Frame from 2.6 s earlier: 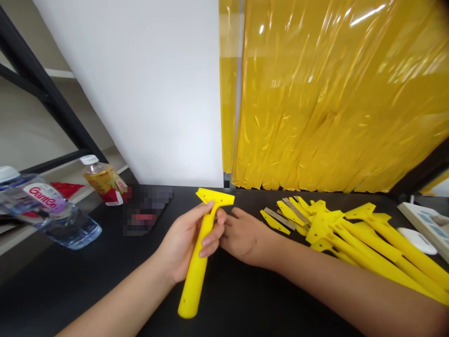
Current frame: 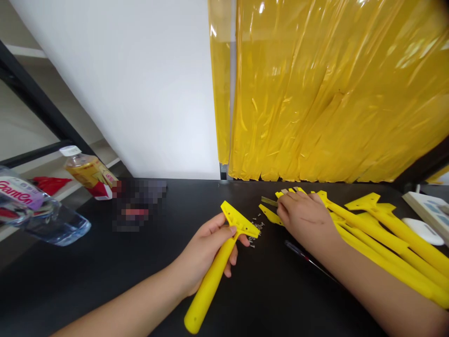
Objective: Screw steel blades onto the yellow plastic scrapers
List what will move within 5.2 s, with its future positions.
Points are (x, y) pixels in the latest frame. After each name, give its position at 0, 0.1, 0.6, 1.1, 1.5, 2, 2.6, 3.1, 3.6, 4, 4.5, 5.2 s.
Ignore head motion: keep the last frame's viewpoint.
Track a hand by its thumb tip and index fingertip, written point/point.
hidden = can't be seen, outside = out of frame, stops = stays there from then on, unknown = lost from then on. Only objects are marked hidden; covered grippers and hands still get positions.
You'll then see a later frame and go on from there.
yellow plastic scraper handle: (216, 267) (216, 267) (220, 273) (220, 277) (223, 283) (222, 288) (222, 291) (223, 292) (221, 287) (217, 287) (216, 286) (217, 291)
steel blade: (270, 201) (270, 196) (244, 221) (247, 233) (255, 233) (255, 234) (252, 237) (252, 240) (253, 237) (247, 235) (246, 235) (242, 238)
yellow plastic clamp plate: (271, 215) (271, 215) (271, 215) (271, 215) (271, 215) (271, 215) (271, 215) (271, 215) (271, 215) (271, 215) (270, 214) (246, 232)
left hand: (241, 226)/(243, 228) (240, 226)/(244, 228) (242, 229)/(250, 235) (248, 234)/(246, 245) (254, 240)/(253, 252) (255, 245)/(256, 258) (258, 248)/(256, 260) (259, 249)/(255, 263) (253, 239)/(250, 257) (251, 236)/(249, 255) (249, 235)/(249, 253) (251, 238)/(251, 253)
right hand: (283, 204)/(283, 212) (282, 203)/(281, 207) (268, 233)/(258, 232) (262, 244)/(263, 251) (261, 241)/(262, 248) (259, 240)/(257, 244) (258, 244)/(254, 251) (256, 247)/(253, 254) (268, 222)/(262, 224) (276, 217)/(276, 218) (277, 220)/(278, 216) (256, 241)/(251, 235)

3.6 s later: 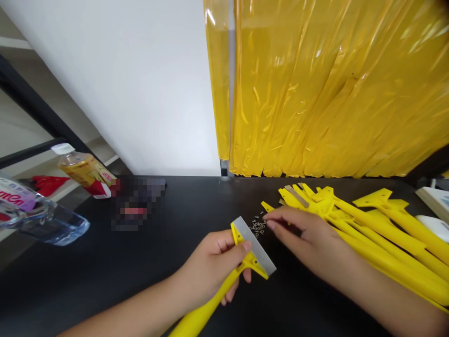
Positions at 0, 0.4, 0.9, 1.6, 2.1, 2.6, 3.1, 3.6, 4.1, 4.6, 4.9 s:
yellow plastic scraper handle: (221, 292) (217, 291) (216, 291) (217, 295) (220, 294) (220, 294) (222, 293) (222, 293) (210, 283) (228, 255) (228, 307)
steel blade: (255, 244) (253, 241) (252, 240) (249, 244) (253, 237) (254, 236) (254, 236) (253, 235) (245, 222) (283, 270) (291, 280)
yellow plastic clamp plate: (270, 208) (270, 208) (274, 216) (243, 249) (243, 248) (245, 245) (248, 246) (249, 248) (242, 238) hidden hidden
left hand: (255, 240)/(252, 258) (252, 237)/(251, 257) (251, 236)/(251, 255) (253, 239)/(253, 254) (249, 241)/(251, 253) (251, 244)/(249, 257) (250, 242)/(250, 254) (247, 244)/(249, 257) (237, 232)/(239, 251) (258, 279)/(270, 241) (279, 295)/(278, 292)
right hand: (271, 222)/(264, 223) (279, 215)/(279, 216) (281, 218)/(281, 213) (258, 242)/(253, 235) (256, 248)/(246, 227) (253, 241)/(268, 251) (251, 243)/(267, 252) (255, 247)/(268, 258) (263, 230)/(273, 248) (262, 235)/(269, 252) (260, 254)/(281, 270)

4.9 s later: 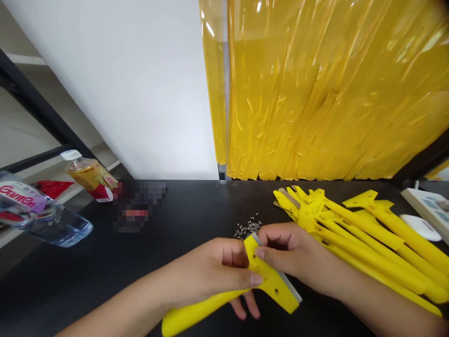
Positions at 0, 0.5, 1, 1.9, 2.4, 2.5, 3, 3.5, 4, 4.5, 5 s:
yellow plastic scraper handle: (223, 296) (205, 251) (206, 256) (215, 266) (215, 265) (215, 265) (214, 271) (213, 270) (208, 268) (206, 268) (206, 265)
steel blade: (279, 271) (229, 202) (231, 205) (239, 213) (239, 214) (240, 214) (240, 217) (236, 216) (231, 213) stops
left hand: (267, 283)/(268, 283) (227, 211)/(233, 229) (228, 213)/(232, 231) (237, 225)/(239, 245) (237, 225)/(239, 245) (237, 226)/(239, 247) (244, 231)/(243, 246) (240, 227)/(242, 243) (237, 225)/(230, 241) (235, 227)/(227, 246) (232, 224)/(228, 240)
right hand: (252, 249)/(271, 263) (266, 225)/(263, 230) (263, 239)/(257, 243) (263, 222)/(256, 234) (263, 227)/(257, 239) (260, 232)/(255, 238) (255, 233)/(255, 239) (254, 226)/(264, 237) (287, 241)/(296, 244) (283, 230)/(281, 231) (287, 226)/(286, 231)

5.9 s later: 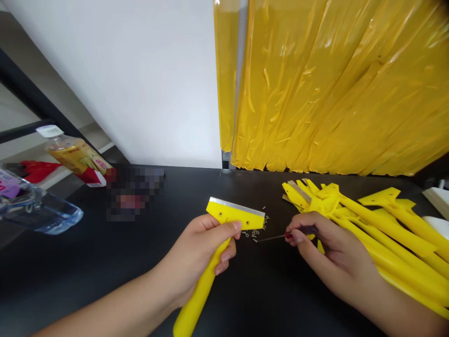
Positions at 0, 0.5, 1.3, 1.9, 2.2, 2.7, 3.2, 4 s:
yellow plastic scraper handle: (210, 269) (216, 279) (220, 283) stops
steel blade: (237, 206) (245, 216) (251, 224) stops
screwdriver with dark red handle: (289, 236) (332, 245) (317, 244) (317, 247) (317, 246) (317, 246) (315, 245) (311, 274)
small steel screw: (255, 241) (268, 245) (262, 241) stops
left hand: (242, 221)/(236, 239) (250, 232)/(244, 246) (255, 240)/(250, 256) (256, 240)/(251, 255) (256, 242)/(249, 256) (255, 239)/(250, 255) (254, 239)/(249, 255) (254, 240)/(249, 252)
right hand: (294, 234)/(291, 234) (347, 248)/(340, 239) (327, 250)/(321, 242) (326, 252)/(320, 243) (326, 252)/(320, 241) (326, 251)/(320, 243) (327, 251)/(319, 242) (330, 298)/(311, 290)

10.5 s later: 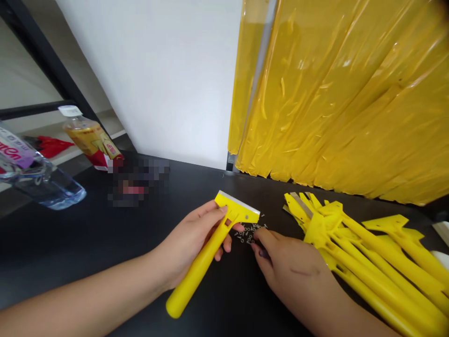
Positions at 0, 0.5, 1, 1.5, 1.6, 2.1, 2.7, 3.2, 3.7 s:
yellow plastic scraper handle: (206, 253) (213, 261) (220, 286) (218, 281) (218, 280) (215, 271) (212, 251) stops
steel blade: (240, 201) (261, 216) (282, 257) (277, 255) (277, 254) (261, 225) (247, 200) stops
screwdriver with dark red handle: (261, 251) (261, 247) (285, 234) (286, 233) (285, 234) (285, 219) (300, 214) (298, 205) (299, 203)
small steel screw: (246, 216) (265, 234) (281, 282) (274, 276) (274, 275) (264, 245) (254, 217) stops
left hand: (230, 207)/(237, 212) (242, 218)/(245, 230) (254, 247)/(252, 261) (257, 248)/(253, 249) (256, 246)/(253, 245) (248, 232)/(241, 236) (234, 206)/(232, 213) stops
right hand: (261, 246)/(259, 250) (260, 244)/(256, 246) (257, 236)/(259, 247) (258, 239)/(264, 252) (258, 239)/(266, 252) (269, 218)/(270, 230) (284, 213)/(281, 217) (287, 201)/(284, 206) (286, 200)/(284, 208)

